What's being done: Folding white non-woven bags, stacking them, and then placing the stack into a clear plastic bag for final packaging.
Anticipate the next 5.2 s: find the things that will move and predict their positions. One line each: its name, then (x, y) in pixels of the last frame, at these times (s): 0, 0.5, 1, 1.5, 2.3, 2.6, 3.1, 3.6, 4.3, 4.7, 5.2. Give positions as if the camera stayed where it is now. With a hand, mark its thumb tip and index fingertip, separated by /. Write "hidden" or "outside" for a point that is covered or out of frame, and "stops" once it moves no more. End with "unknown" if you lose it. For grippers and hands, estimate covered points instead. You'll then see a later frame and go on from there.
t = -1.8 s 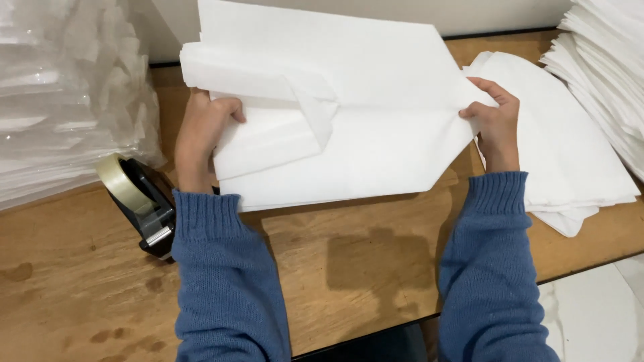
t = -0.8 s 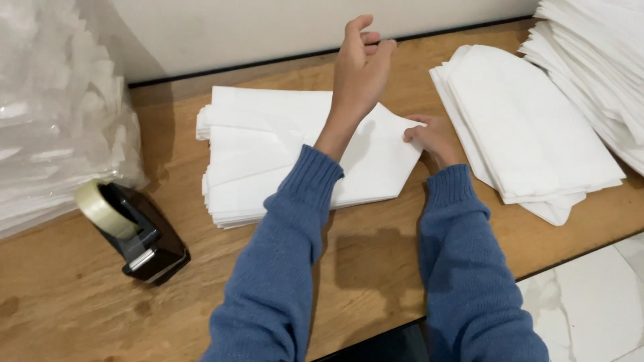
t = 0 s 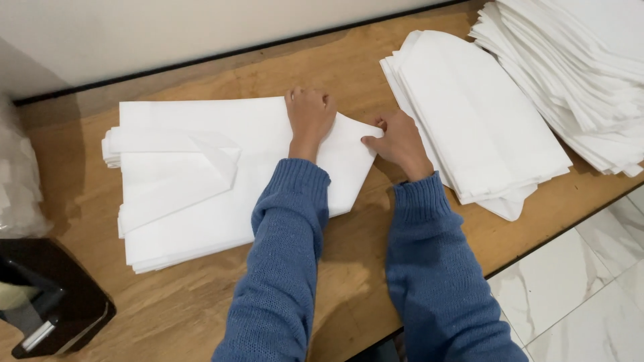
left hand: (330, 99)/(329, 106) (355, 99)/(350, 116) (333, 83)/(329, 108) (351, 105)/(349, 113) (348, 107)/(359, 110) (345, 103)/(347, 115) (348, 104)/(354, 110) (346, 106)/(350, 112) (345, 102)/(352, 100) (350, 104)/(354, 112) (347, 106)/(352, 111)
right hand: (366, 140)/(371, 126) (363, 112)/(363, 101) (372, 132)/(376, 124) (373, 112)/(368, 102) (367, 117)/(364, 115) (370, 135)/(384, 121) (365, 120)/(362, 117) (371, 134)/(373, 125) (368, 135)/(380, 126) (365, 124)/(366, 117) (370, 131)/(376, 121)

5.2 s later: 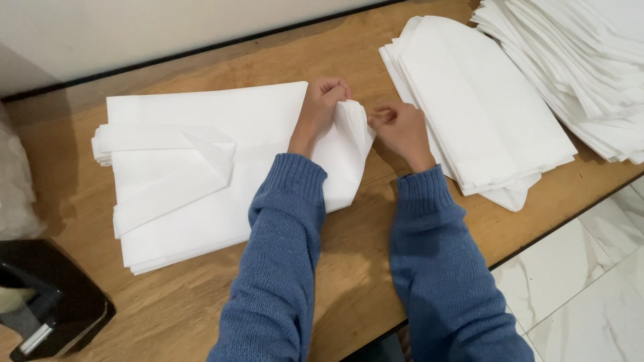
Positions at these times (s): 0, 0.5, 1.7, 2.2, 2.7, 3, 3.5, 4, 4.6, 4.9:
stack of white non-woven bags: (234, 173) (233, 172) (233, 173) (232, 173) (232, 173) (232, 174) (239, 171) (244, 163) stops
left hand: (346, 94)/(351, 99) (347, 93)/(356, 94) (349, 93)/(355, 98) (351, 94)/(360, 99) (348, 93)/(352, 101) (348, 91)/(354, 100) (338, 57)/(350, 64) (313, 195)/(309, 176) outside outside
right hand: (370, 120)/(376, 110) (371, 115)/(375, 112) (377, 101)/(372, 98) (371, 117)/(367, 111) (371, 122)/(377, 109) (365, 111)/(363, 111) (358, 132)/(360, 120) (360, 119)/(380, 97) outside outside

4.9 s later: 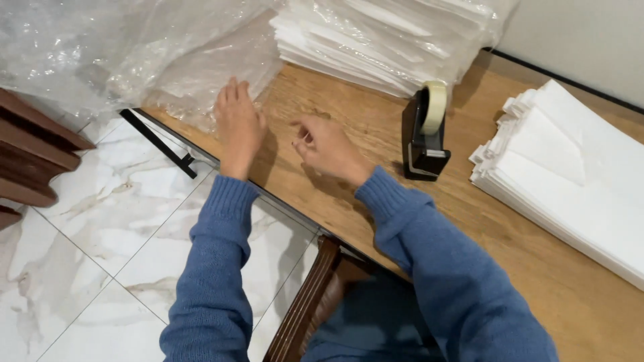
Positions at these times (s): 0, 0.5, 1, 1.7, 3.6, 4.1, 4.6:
clear plastic bag: (191, 55) (196, 74) (141, 80) (396, 97) hidden outside (610, 155)
left hand: (262, 114)/(248, 86) (286, 129)/(284, 129) (151, 129)/(123, 124) (563, 131)/(532, 33) unknown
right hand: (295, 143)/(290, 122) (291, 151)/(295, 105) (303, 142)/(298, 123) (577, 110)/(592, 59) unknown

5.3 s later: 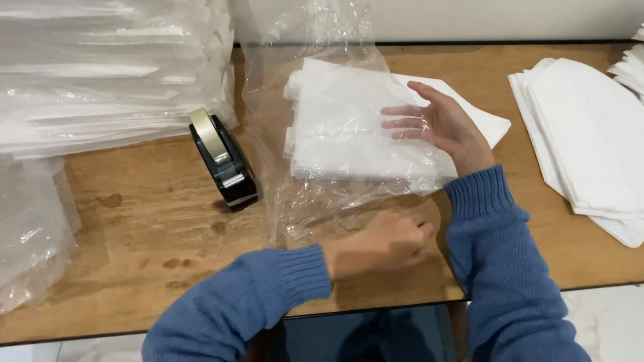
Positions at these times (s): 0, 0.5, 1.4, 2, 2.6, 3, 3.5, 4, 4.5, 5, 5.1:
stack of white non-woven bags: (387, 129) (387, 129) (380, 95) (390, 117) (534, 96) (503, 163) (489, 191) (475, 191) (501, 191) (532, 182) (532, 186)
clear plastic bag: (332, 116) (327, 112) (327, 98) (323, 99) (335, 107) (340, 119) stops
left hand: (428, 252)/(420, 240) (419, 227)/(401, 219) (404, 216)/(407, 196) (411, 225)/(412, 201) (419, 176)/(411, 168) (418, 125)/(414, 138) (439, 160)/(403, 160) (441, 162)/(397, 161) (439, 172)/(431, 162) (451, 162)/(435, 144) (447, 161)/(437, 146)
right hand: (419, 86)/(412, 82) (417, 90)/(417, 65) (365, 82)/(355, 59) (376, 100)/(383, 94) (509, 68)/(564, 43) (458, 186)/(462, 195) (503, 143)/(521, 109) (467, 147)/(484, 146) (511, 156)/(516, 132) (580, 154)/(570, 112) (565, 152)/(560, 115)

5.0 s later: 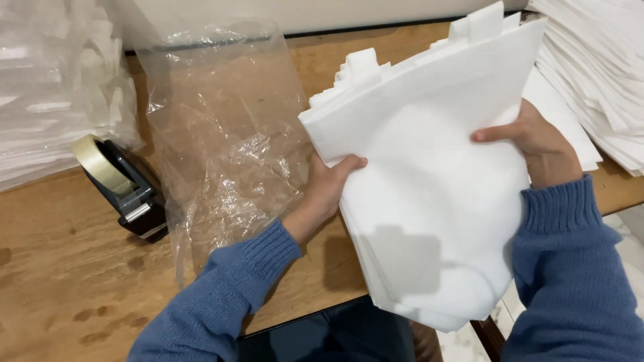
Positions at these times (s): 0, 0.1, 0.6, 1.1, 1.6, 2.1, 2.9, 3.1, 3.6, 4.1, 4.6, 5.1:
stack of white non-woven bags: (428, 176) (425, 180) (420, 182) (408, 181) (425, 167) (432, 158) (426, 173) (447, 187) (479, 249) (466, 243) (423, 254) (333, 182)
clear plastic bag: (229, 141) (229, 141) (229, 141) (229, 141) (229, 141) (229, 141) (229, 141) (229, 141) (256, 128) (292, 138) (292, 164) (351, 144)
left hand: (363, 161)/(349, 143) (360, 160)/(351, 144) (354, 160)/(358, 151) (358, 162)/(354, 148) (441, 171)/(381, 111) (443, 152)/(448, 149) (451, 190)/(417, 170) (367, 233)/(356, 174) (304, 138)/(310, 128) (305, 81)/(311, 99) (376, 118)/(385, 118) (443, 216)/(453, 216)
right hand: (474, 138)/(466, 97) (460, 139)/(456, 101) (450, 130)/(462, 86) (399, 137)/(446, 76) (418, 183)/(425, 73) (433, 172)/(433, 87) (417, 163)/(458, 72) (439, 170)/(479, 83) (460, 254)/(474, 172) (445, 220)/(465, 136) (392, 215)/(404, 132) (335, 134)/(351, 87)

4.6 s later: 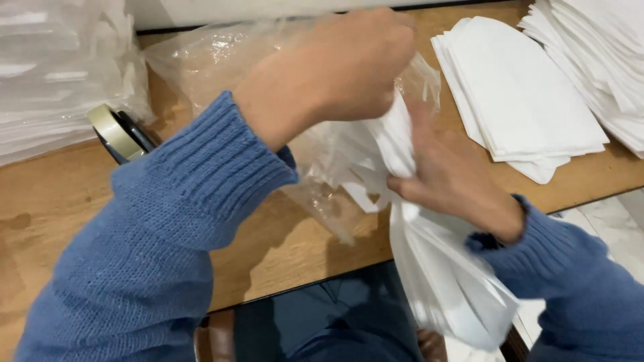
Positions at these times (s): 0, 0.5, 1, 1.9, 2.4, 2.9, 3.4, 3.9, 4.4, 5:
stack of white non-woven bags: (423, 216) (336, 149) (352, 121) (307, 123) (309, 130) (312, 122) (307, 99) (300, 100) (284, 87) (283, 92)
clear plastic bag: (297, 111) (358, 96) (376, 104) (340, 136) (334, 143) (324, 136) (318, 117) (309, 116) (293, 107) (292, 108)
left hand: (379, 75)/(388, 76) (443, 175)/(452, 176) (292, 102)/(327, 96) (217, 88)/(225, 102) (247, 96)/(232, 112) (261, 111)/(238, 100) (257, 83)/(204, 66) (342, 250)/(335, 227) (340, 215)/(352, 213) (317, 223)/(337, 197)
right hand: (393, 179)/(406, 97) (339, 100)/(355, 55) (326, 58)/(344, 23) (262, 38)/(307, 6) (323, 48)/(312, 10) (303, 115)/(310, 88) (349, 201)/(327, 173) (335, 205)/(317, 174) (311, 204)/(296, 164) (312, 210)/(297, 171)

